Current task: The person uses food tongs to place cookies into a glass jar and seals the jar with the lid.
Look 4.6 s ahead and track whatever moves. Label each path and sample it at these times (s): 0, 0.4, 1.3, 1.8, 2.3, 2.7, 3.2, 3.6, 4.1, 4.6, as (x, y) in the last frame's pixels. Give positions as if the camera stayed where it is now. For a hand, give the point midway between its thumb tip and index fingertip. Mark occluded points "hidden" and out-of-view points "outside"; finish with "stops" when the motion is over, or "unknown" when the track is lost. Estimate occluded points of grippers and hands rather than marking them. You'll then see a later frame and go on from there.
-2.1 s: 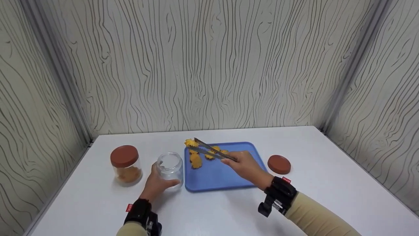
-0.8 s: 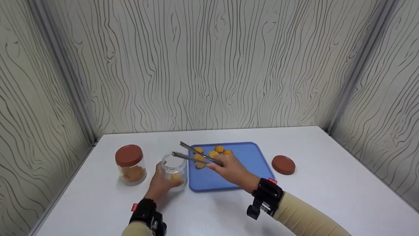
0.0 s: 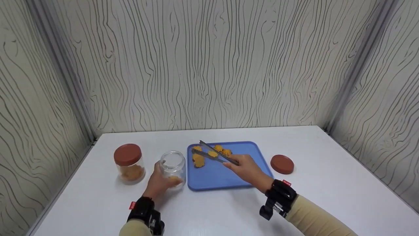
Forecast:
metal food tongs: (217, 155) (225, 156) (232, 162) (235, 166) (232, 165) (229, 162) (225, 160) (226, 160) (230, 158) (233, 157)
right hand: (230, 172) (238, 172) (247, 178) (249, 180) (245, 179) (241, 176) (237, 174) (237, 174) (244, 172) (247, 171)

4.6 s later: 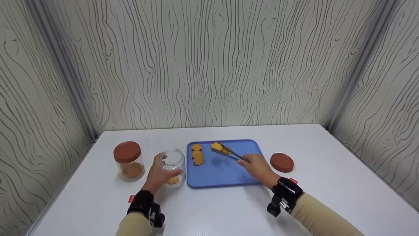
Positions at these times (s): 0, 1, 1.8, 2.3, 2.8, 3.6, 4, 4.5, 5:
metal food tongs: (232, 155) (226, 149) (211, 151) (202, 155) (195, 157) (192, 157) stops
yellow flower-shaped cookie: (217, 146) (207, 139) (190, 141) (182, 146) (175, 149) (172, 149) (171, 149) (170, 150) hidden
right hand: (246, 169) (237, 163) (226, 168) (216, 170) (209, 172) (206, 173) (203, 170) stops

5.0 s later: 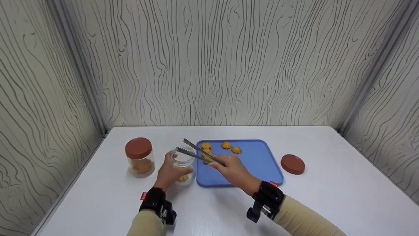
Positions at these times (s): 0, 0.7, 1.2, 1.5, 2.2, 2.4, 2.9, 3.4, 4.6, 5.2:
metal food tongs: (202, 154) (213, 154) (220, 155) (222, 156) (225, 158) (225, 159) (224, 161) (224, 161) (226, 164) (230, 160)
yellow flower-shaped cookie: (208, 160) (208, 160) (208, 160) (208, 160) (208, 160) (208, 160) (208, 160) (208, 160) (210, 156) (213, 150)
right hand: (214, 168) (229, 172) (234, 173) (236, 173) (240, 175) (238, 176) (237, 177) (235, 178) (238, 176) (242, 173)

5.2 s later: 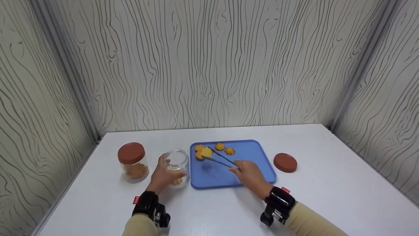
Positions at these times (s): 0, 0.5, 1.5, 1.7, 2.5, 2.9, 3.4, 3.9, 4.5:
metal food tongs: (223, 161) (222, 156) (203, 161) (200, 162) (196, 162) (202, 161) (216, 159) (220, 161) (218, 162)
yellow flower-shaped cookie: (206, 152) (204, 146) (183, 153) (180, 153) (175, 162) hidden hidden hidden hidden
right hand: (235, 173) (235, 168) (218, 173) (214, 173) (209, 173) (215, 172) (227, 174) (233, 177) (232, 177)

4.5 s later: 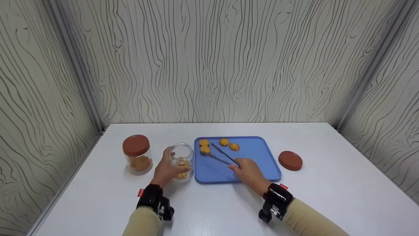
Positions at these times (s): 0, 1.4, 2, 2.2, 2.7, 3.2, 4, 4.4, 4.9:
yellow flower-shaped cookie: (205, 150) (205, 150) (205, 150) (205, 150) (206, 150) (206, 150) (206, 141) (202, 142) (196, 142)
right hand: (237, 173) (233, 176) (232, 175) (232, 174) (231, 173) (232, 172) (237, 168) (234, 167) (228, 167)

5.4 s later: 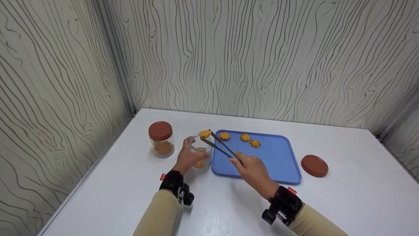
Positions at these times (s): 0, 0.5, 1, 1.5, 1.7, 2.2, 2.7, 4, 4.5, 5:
metal food tongs: (223, 148) (217, 148) (233, 145) (240, 147) (239, 147) (238, 148) (235, 145) (235, 144) (243, 144) (248, 143)
yellow flower-shaped cookie: (225, 136) (225, 136) (225, 136) (225, 136) (225, 136) (225, 136) (225, 136) (224, 135) (230, 133) (235, 130)
right hand: (236, 162) (232, 162) (244, 159) (250, 161) (250, 163) (250, 164) (247, 161) (245, 161) (253, 159) (258, 158)

